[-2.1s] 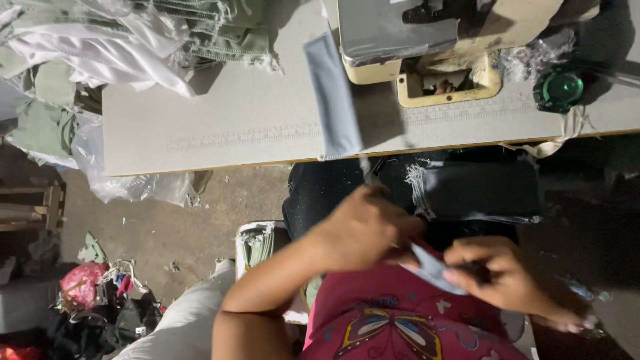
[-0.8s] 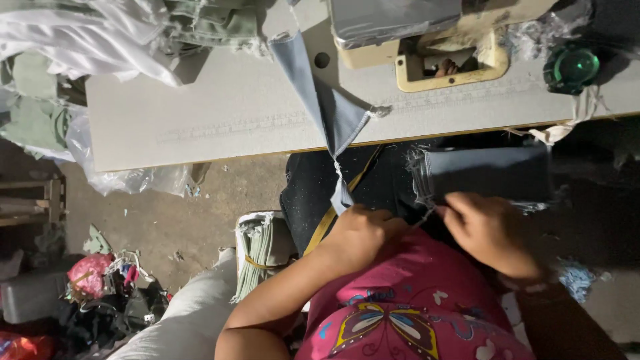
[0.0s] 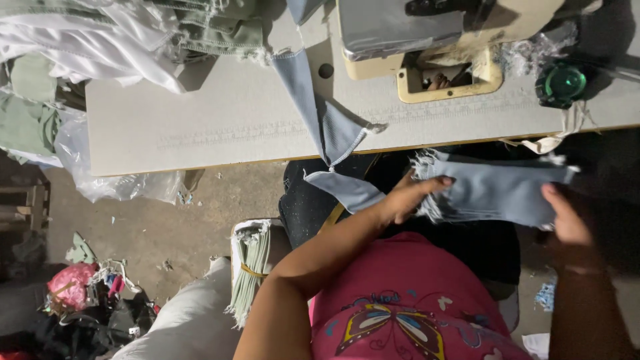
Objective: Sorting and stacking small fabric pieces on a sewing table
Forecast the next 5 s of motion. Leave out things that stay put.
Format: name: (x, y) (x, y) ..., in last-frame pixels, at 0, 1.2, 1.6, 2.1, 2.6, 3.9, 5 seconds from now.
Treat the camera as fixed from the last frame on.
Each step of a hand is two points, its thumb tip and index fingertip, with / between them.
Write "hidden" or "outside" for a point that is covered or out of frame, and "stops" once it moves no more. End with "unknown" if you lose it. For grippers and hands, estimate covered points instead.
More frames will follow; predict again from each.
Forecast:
stack of blue-grey fabric pieces: (492, 192) (203, 34) (192, 83) stops
blue-grey fabric piece: (345, 190) (345, 190) (345, 190) (376, 201) (503, 229) (469, 198) hidden
blue-grey fabric piece: (342, 133) (342, 133) (342, 133) (339, 113) (366, 260) (488, 245) (472, 200)
chain of linked blue-grey fabric pieces: (298, 95) (298, 95) (298, 95) (298, 96) (341, 153) (350, 154) (325, 140)
left hand: (443, 182)/(449, 177) (126, 40)/(137, 35) (163, 122)/(142, 119) (344, 168)/(352, 149) (337, 251)/(342, 257) (375, 232)/(372, 223) (421, 272)/(428, 253)
right hand: (547, 216)/(545, 189) outside (286, 125)/(301, 124) (386, 223)/(391, 200) (559, 220)/(557, 204) (557, 247)/(552, 238) (448, 272)/(447, 266)

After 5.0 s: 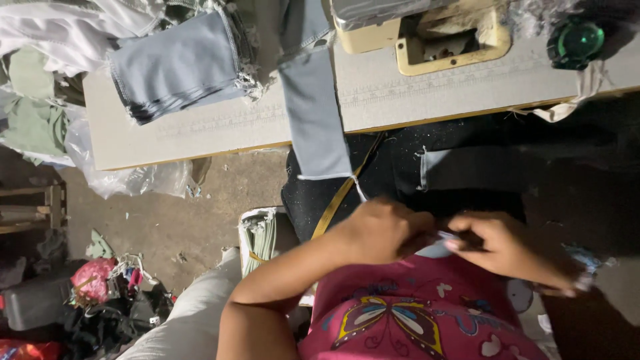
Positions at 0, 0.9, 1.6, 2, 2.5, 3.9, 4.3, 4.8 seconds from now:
blue-grey fabric piece: hidden (348, 186) (518, 261) (471, 175) (472, 169) hidden hidden hidden
blue-grey fabric piece: hidden hidden hidden hidden hidden (350, 181) (380, 247) (376, 247)
chain of linked blue-grey fabric pieces: (313, 115) (322, 113) (315, 139) (347, 103) (345, 94) (340, 105) stops
left hand: (419, 246)/(427, 227) (400, 214)/(405, 208) (393, 194)/(377, 185) (378, 203)/(382, 201) (400, 217)/(390, 216) (410, 225)/(403, 216) (396, 237)/(381, 229) (394, 237)/(389, 232)
right hand: (449, 246)/(448, 240) (446, 208)/(457, 202) (604, 258)/(598, 257) (516, 200)/(518, 177) (447, 205)/(454, 187) (455, 205)/(464, 189) (524, 237)/(521, 239) (451, 203)/(462, 199)

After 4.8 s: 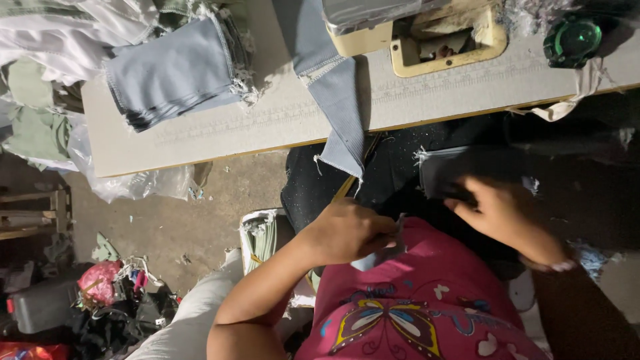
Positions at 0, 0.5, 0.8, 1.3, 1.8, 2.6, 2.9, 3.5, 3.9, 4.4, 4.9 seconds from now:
blue-grey fabric piece: (375, 256) (515, 243) (478, 172) (476, 169) (476, 169) hidden hidden hidden hidden hidden hidden
blue-grey fabric piece: hidden hidden hidden (352, 176) (460, 227) (479, 172) (476, 167) (476, 167) hidden hidden hidden
blue-grey fabric piece: hidden hidden hidden hidden hidden (341, 167) (352, 168) (447, 235) (497, 155) (476, 170) (476, 170)
blue-grey fabric piece: hidden hidden hidden hidden hidden hidden hidden hidden (381, 204) (347, 180) (460, 253)
chain of linked blue-grey fabric pieces: (338, 112) (344, 145) (337, 89) (335, 85) (343, 88) (331, 91) (333, 86) (342, 84) (343, 151) (300, 99) (316, 116)
left hand: (394, 242)/(390, 237) (379, 229)/(355, 217) (409, 217)/(397, 197) (409, 213)/(404, 210) (452, 248)/(432, 213) (409, 203)/(395, 205) (417, 205)/(412, 203) (430, 246)/(409, 219) (359, 190)/(359, 190) (403, 221)/(397, 218) (431, 238)/(412, 226)
right hand: (453, 205)/(463, 201) (563, 231)/(556, 229) (539, 184)/(539, 169) (441, 206)/(438, 193) (467, 238)/(486, 239) (541, 188)/(557, 174) (447, 204)/(449, 190) (470, 245)/(473, 249) (574, 168)/(571, 162) (431, 207)/(437, 194) (497, 262)/(497, 261)

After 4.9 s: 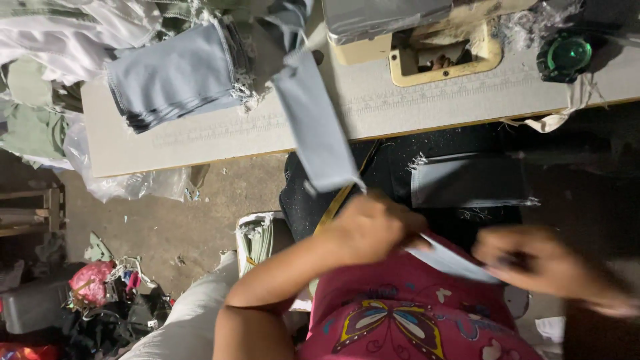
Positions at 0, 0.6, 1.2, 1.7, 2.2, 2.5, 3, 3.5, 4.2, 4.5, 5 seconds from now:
blue-grey fabric piece: (452, 260) (472, 184) (469, 181) hidden hidden hidden hidden hidden hidden hidden hidden
blue-grey fabric piece: hidden hidden (443, 254) (483, 168) (476, 179) (476, 179) hidden hidden hidden hidden hidden
blue-grey fabric piece: hidden hidden hidden hidden hidden hidden hidden (337, 196) (488, 233) (473, 182) (466, 176)
blue-grey fabric piece: hidden hidden hidden hidden hidden hidden hidden hidden (372, 222) (333, 179) (350, 181)
chain of linked blue-grey fabric pieces: (315, 122) (318, 120) (323, 120) (335, 111) (314, 83) (318, 84) (291, 82) (303, 113) (311, 72) (309, 104) (305, 106)
left hand: (424, 245)/(406, 232) (384, 216)/(378, 216) (424, 241)/(434, 243) (371, 179)/(366, 193) (402, 212)/(402, 215) (435, 226)/(435, 215) (365, 197)/(354, 192) (400, 226)/(398, 222) (364, 201)/(348, 197) (376, 211)/(378, 209) (397, 229)/(397, 222)
right hand: (488, 269)/(488, 268) (520, 203)/(546, 178) (453, 253)/(443, 231) (545, 186)/(541, 178) (444, 212)/(442, 184) (448, 237)/(443, 222) (562, 191)/(560, 179) (455, 214)/(462, 201) (564, 234)/(564, 238) (527, 208)/(526, 188) (449, 204)/(457, 206)

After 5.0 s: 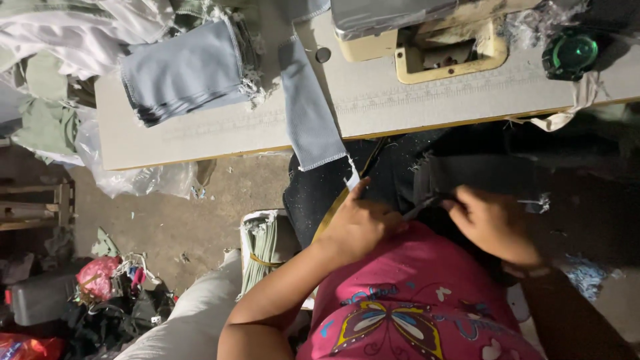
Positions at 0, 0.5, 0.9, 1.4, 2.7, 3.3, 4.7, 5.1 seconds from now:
blue-grey fabric piece: (353, 180) (461, 252) (476, 183) (472, 177) hidden hidden hidden hidden
blue-grey fabric piece: hidden hidden hidden hidden (339, 193) (483, 250) (475, 179) (475, 179)
chain of linked blue-grey fabric pieces: (310, 105) (321, 126) (335, 90) (334, 89) (340, 96) (347, 137) (337, 87) (335, 86)
left hand: (399, 228)/(400, 222) (369, 199)/(361, 212) (393, 213)/(393, 210) (401, 221)/(394, 221) (398, 235)/(390, 233) (367, 217)/(363, 208) (394, 240)/(388, 237) (388, 240)/(380, 241)
right hand: (452, 205)/(460, 207) (545, 264)/(539, 249) (524, 211)/(546, 180) (453, 212)/(462, 200) (417, 209)/(437, 222) (569, 252)/(575, 257) (461, 206)/(464, 194) (444, 214)/(447, 209)

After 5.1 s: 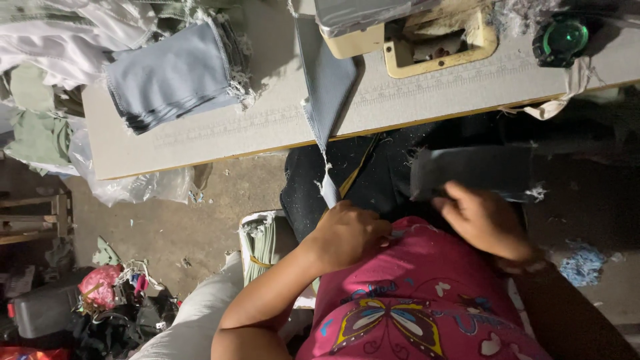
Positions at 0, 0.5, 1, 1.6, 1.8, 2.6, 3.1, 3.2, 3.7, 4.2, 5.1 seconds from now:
blue-grey fabric piece: (329, 190) (497, 267) (477, 172) (474, 174) (474, 174) hidden hidden hidden hidden hidden hidden
blue-grey fabric piece: hidden hidden hidden (442, 235) (453, 262) (474, 173) (474, 173) (474, 173) hidden hidden hidden
blue-grey fabric piece: hidden hidden hidden hidden hidden (350, 188) (438, 258) (451, 265) (479, 176) (474, 171) hidden
chain of linked blue-grey fabric pieces: (326, 85) (352, 139) (307, 104) (317, 103) (347, 136) (320, 102) (323, 101) (346, 121) (337, 88) (338, 88) (300, 108)
left hand: (386, 238)/(379, 239) (364, 225)/(370, 200) (385, 216)/(379, 215) (429, 255)/(421, 233) (410, 238)/(398, 228) (394, 228)/(398, 226) (428, 256)/(419, 239) (402, 239)/(389, 230) (384, 216)/(377, 214) (391, 234)/(387, 232) (399, 215)/(389, 216)
right hand: (442, 208)/(445, 203) (593, 281)/(592, 282) (525, 197)/(555, 168) (442, 248)/(431, 212) (529, 281)/(526, 281) (443, 214)/(457, 211) (453, 259)/(454, 265) (542, 288)/(525, 291) (529, 203)/(547, 175) (450, 206)/(460, 206) (526, 203)/(549, 170)

